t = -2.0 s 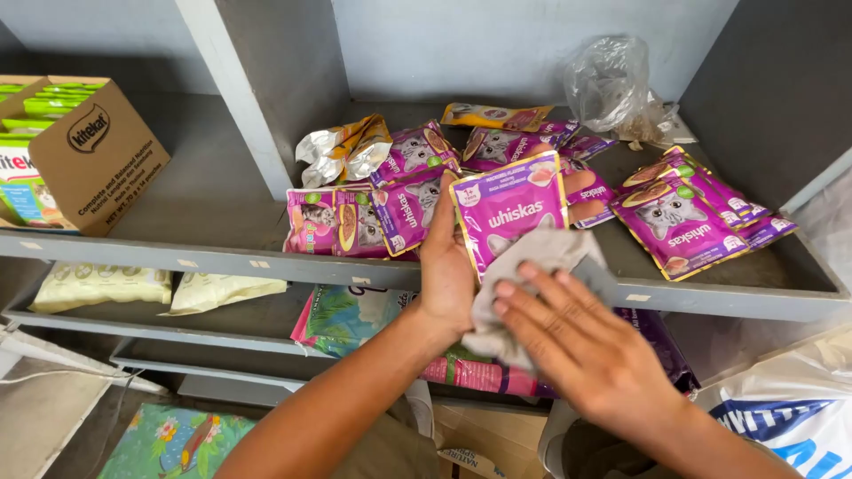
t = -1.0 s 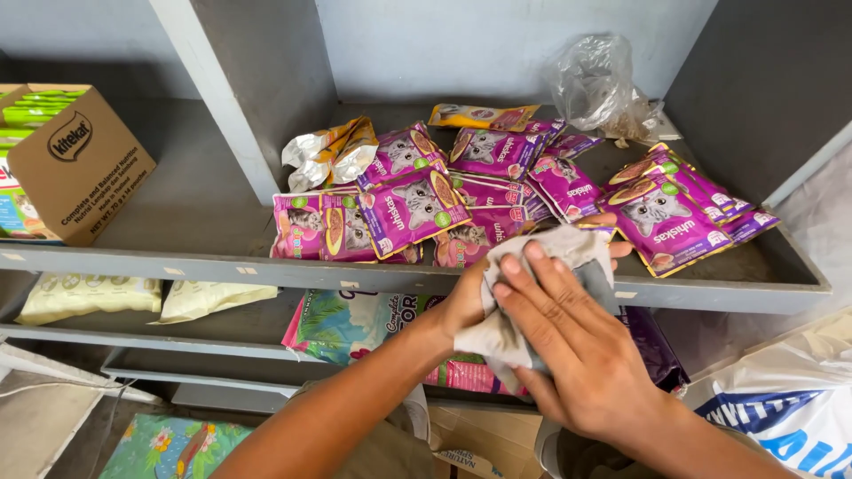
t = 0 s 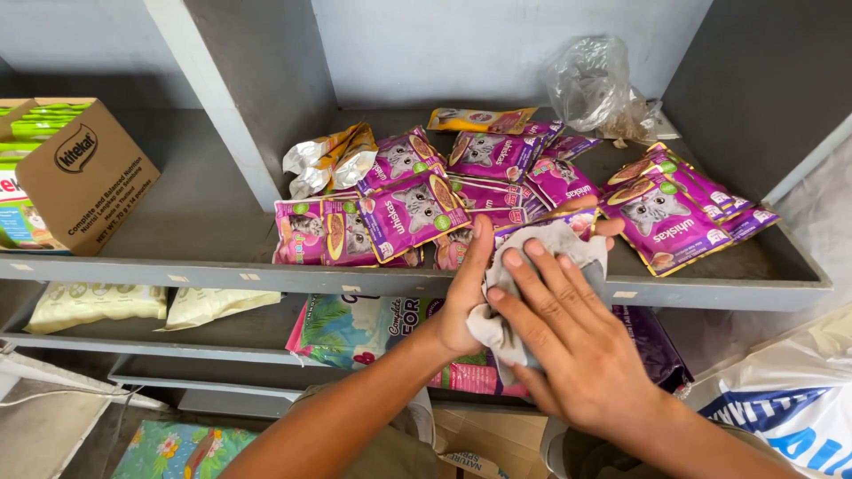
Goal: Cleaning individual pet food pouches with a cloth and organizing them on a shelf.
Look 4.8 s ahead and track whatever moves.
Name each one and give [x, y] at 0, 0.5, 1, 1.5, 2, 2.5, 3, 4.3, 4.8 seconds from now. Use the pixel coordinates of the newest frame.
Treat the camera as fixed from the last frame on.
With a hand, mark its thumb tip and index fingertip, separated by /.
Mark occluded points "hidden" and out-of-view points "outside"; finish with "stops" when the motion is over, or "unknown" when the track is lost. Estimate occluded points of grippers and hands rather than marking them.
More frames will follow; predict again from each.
purple Whiskas pouch with gold edges: [543, 259] [531, 270] [540, 260] [528, 268] [524, 271] [545, 260] [544, 265] [530, 257] [526, 251]
grey-white cleaning cloth: [537, 293] [553, 283] [535, 296] [550, 271] [573, 261] [533, 292] [536, 295] [546, 284] [535, 297]
left hand: [479, 221]/[574, 232] [483, 234]/[542, 228] [475, 220]/[569, 219] [480, 223]/[563, 228] [468, 219]/[547, 219] [513, 273]/[504, 210] [480, 224]/[576, 234] [463, 205]/[553, 213] [454, 215]/[514, 224]
right hand: [508, 360]/[503, 287] [517, 339]/[526, 267] [521, 336]/[522, 268] [528, 324]/[527, 261] [557, 299]/[563, 248] [508, 347]/[503, 289] [518, 344]/[510, 286] [518, 336]/[521, 271] [509, 352]/[505, 294]

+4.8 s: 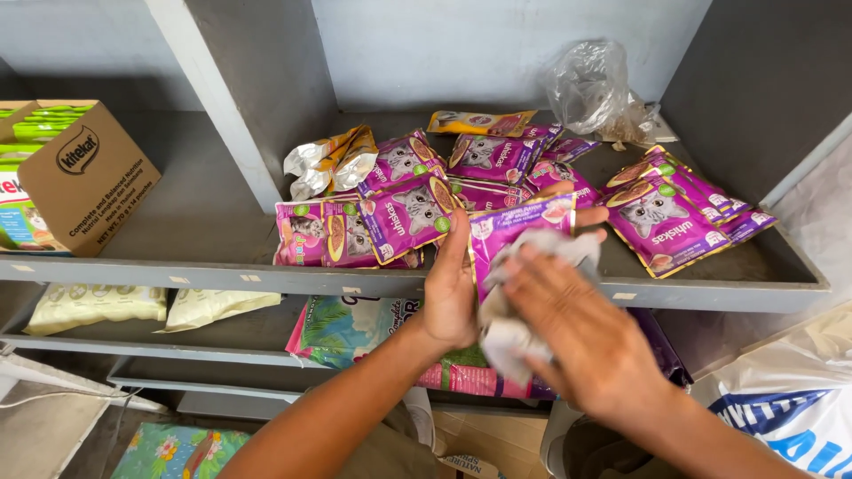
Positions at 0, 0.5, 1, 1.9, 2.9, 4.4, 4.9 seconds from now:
purple Whiskas pouch with gold edges: [526, 250] [526, 251] [521, 266] [509, 248] [544, 253] [486, 226] [467, 224]
grey-white cleaning cloth: [535, 295] [524, 313] [561, 272] [553, 282] [537, 304] [539, 296] [535, 306]
left hand: [454, 214]/[514, 223] [457, 213]/[578, 220] [498, 227]/[561, 213] [440, 195]/[509, 201] [483, 220]/[540, 240] [415, 171]/[533, 156] [388, 173]/[478, 136]
right hand: [509, 350]/[505, 292] [502, 348]/[502, 289] [540, 321]/[535, 257] [527, 332]/[529, 277] [508, 350]/[506, 286] [507, 352]/[496, 293] [515, 343]/[504, 283]

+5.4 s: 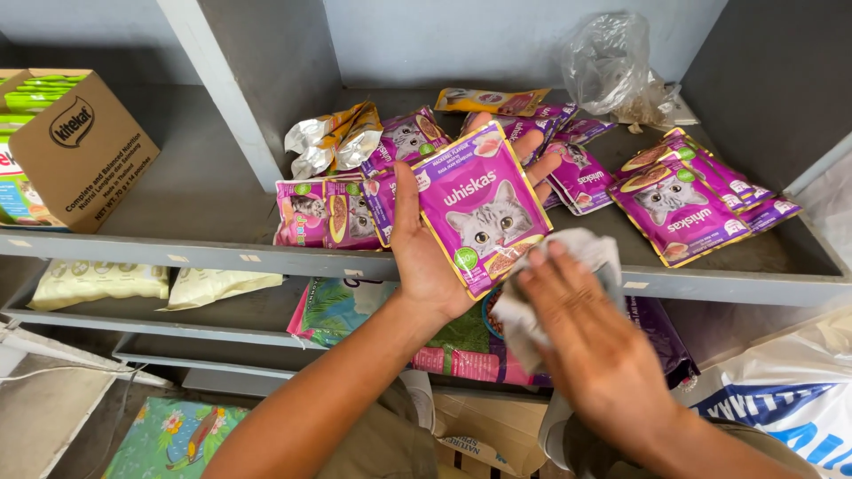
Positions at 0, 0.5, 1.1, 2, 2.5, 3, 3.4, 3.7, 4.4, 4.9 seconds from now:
purple Whiskas pouch with gold edges: [481, 209] [487, 212] [509, 221] [492, 212] [550, 231] [552, 232] [537, 233] [550, 240] [502, 210] [496, 221]
grey-white cleaning cloth: [556, 293] [529, 304] [514, 321] [534, 304] [534, 299] [531, 307] [519, 299] [532, 298] [529, 291] [590, 315]
left hand: [399, 166]/[486, 118] [405, 163]/[498, 125] [423, 182]/[490, 165] [433, 161]/[531, 138] [484, 192]/[535, 209] [500, 198]/[551, 244] [475, 186]/[590, 195] [492, 205]/[541, 205] [437, 171]/[506, 186] [407, 164]/[514, 130]
right hand: [540, 331]/[532, 268] [503, 351]/[499, 300] [498, 363]/[479, 316] [511, 329]/[524, 262] [500, 372]/[507, 299] [505, 358]/[515, 308] [490, 356]/[493, 282] [513, 349]/[502, 284] [508, 345]/[500, 287] [579, 285]/[575, 288]

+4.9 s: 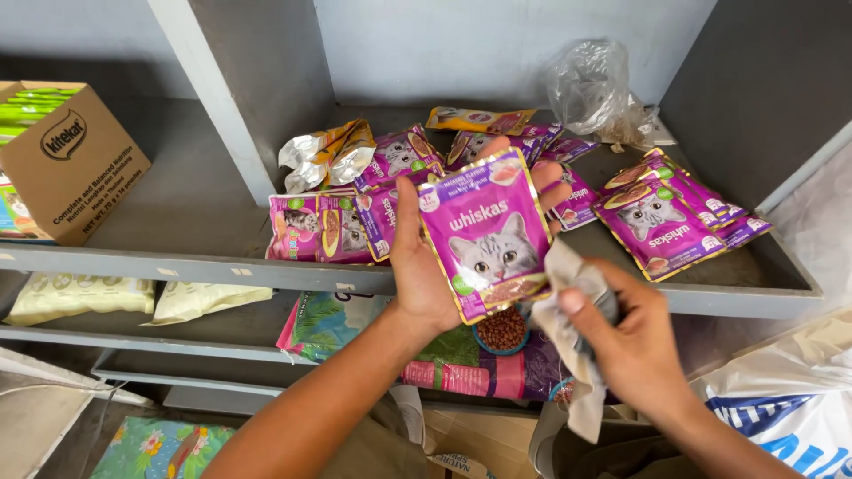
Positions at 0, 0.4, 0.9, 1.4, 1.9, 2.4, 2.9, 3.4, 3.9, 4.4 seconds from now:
purple Whiskas pouch with gold edges: [486, 236] [565, 209] [514, 242] [537, 247] [536, 251] [526, 244] [542, 267] [521, 246] [518, 242] [468, 221]
grey-white cleaning cloth: [576, 326] [603, 302] [667, 314] [530, 288] [523, 298] [538, 284] [533, 293] [533, 302] [524, 328] [540, 356]
left hand: [400, 180]/[503, 148] [493, 213]/[502, 160] [432, 194]/[549, 173] [463, 206]/[569, 217] [465, 218]/[583, 239] [480, 227]/[527, 221] [513, 245]/[598, 254] [473, 233]/[513, 227] [473, 203]/[560, 177] [371, 182]/[488, 147]
right hand: [566, 297]/[562, 300] [600, 277]/[619, 259] [604, 348]/[665, 271] [499, 342]/[526, 273] [501, 361]/[492, 289] [531, 326]/[537, 260] [504, 355]/[505, 286] [526, 328]/[538, 261] [510, 382]/[489, 314] [530, 375]/[520, 322]

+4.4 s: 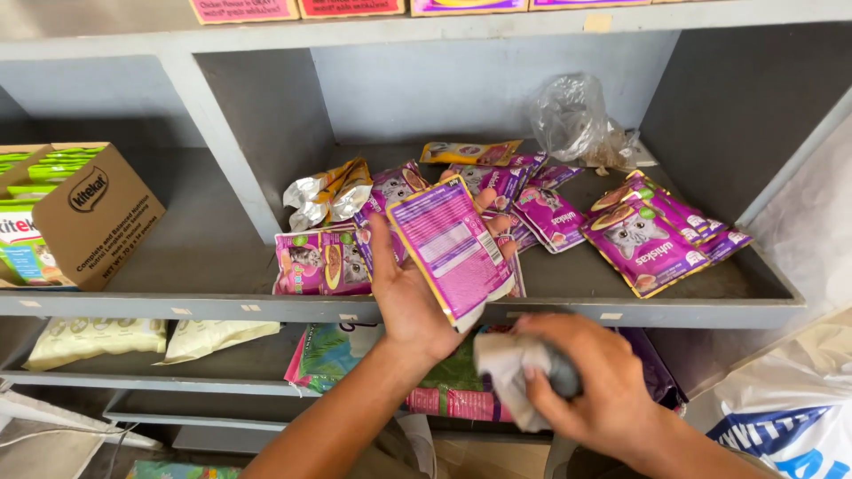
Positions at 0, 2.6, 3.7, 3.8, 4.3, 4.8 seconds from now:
purple Whiskas pouch with gold edges: [451, 250] outside hidden hidden hidden hidden
grey-white cleaning cloth: [524, 373] hidden [708, 407] [710, 411] [645, 448] [604, 444]
left hand: [362, 219]/[464, 183] outside [783, 10]/outside [724, 95]/[752, 80] [582, 198]/[626, 196] [533, 235]/[591, 213]

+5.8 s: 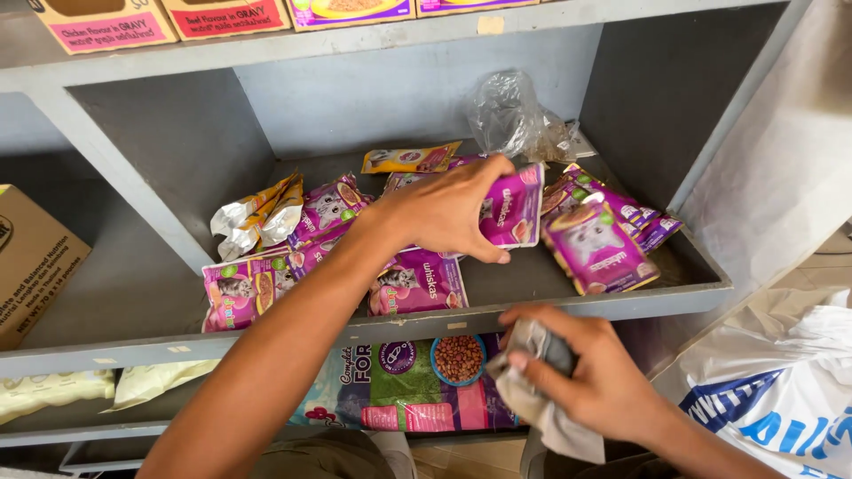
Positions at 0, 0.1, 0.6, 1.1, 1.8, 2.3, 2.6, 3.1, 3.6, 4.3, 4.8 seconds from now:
grey-white cleaning cloth: [543, 383] [540, 358] [510, 338] [587, 254] [410, 268] [386, 324] [388, 323] [413, 279] [393, 301] [392, 296] [392, 311]
pink-purple Whiskas Junior pouch: [510, 208] [491, 197] [469, 258] [410, 252] [395, 257] [401, 271] [426, 267] [414, 265] [414, 261] [426, 268] [380, 259]
left hand: [483, 266]/[503, 185] [497, 273]/[483, 184] [468, 235]/[474, 225] [383, 205]/[460, 184] [355, 235]/[412, 214] [330, 318]/[455, 209] [385, 225]/[471, 207] [393, 241]/[450, 233] [360, 253]/[454, 217] [396, 227]/[475, 218] [330, 237]/[454, 220]
right hand: [509, 370]/[492, 335] [507, 338]/[498, 305] [483, 308]/[480, 277] [600, 201]/[580, 181] [401, 331]/[402, 259] [378, 390]/[356, 321] [385, 378]/[369, 307] [406, 330]/[397, 273] [388, 350]/[376, 285] [385, 358]/[358, 299] [391, 350]/[380, 291]

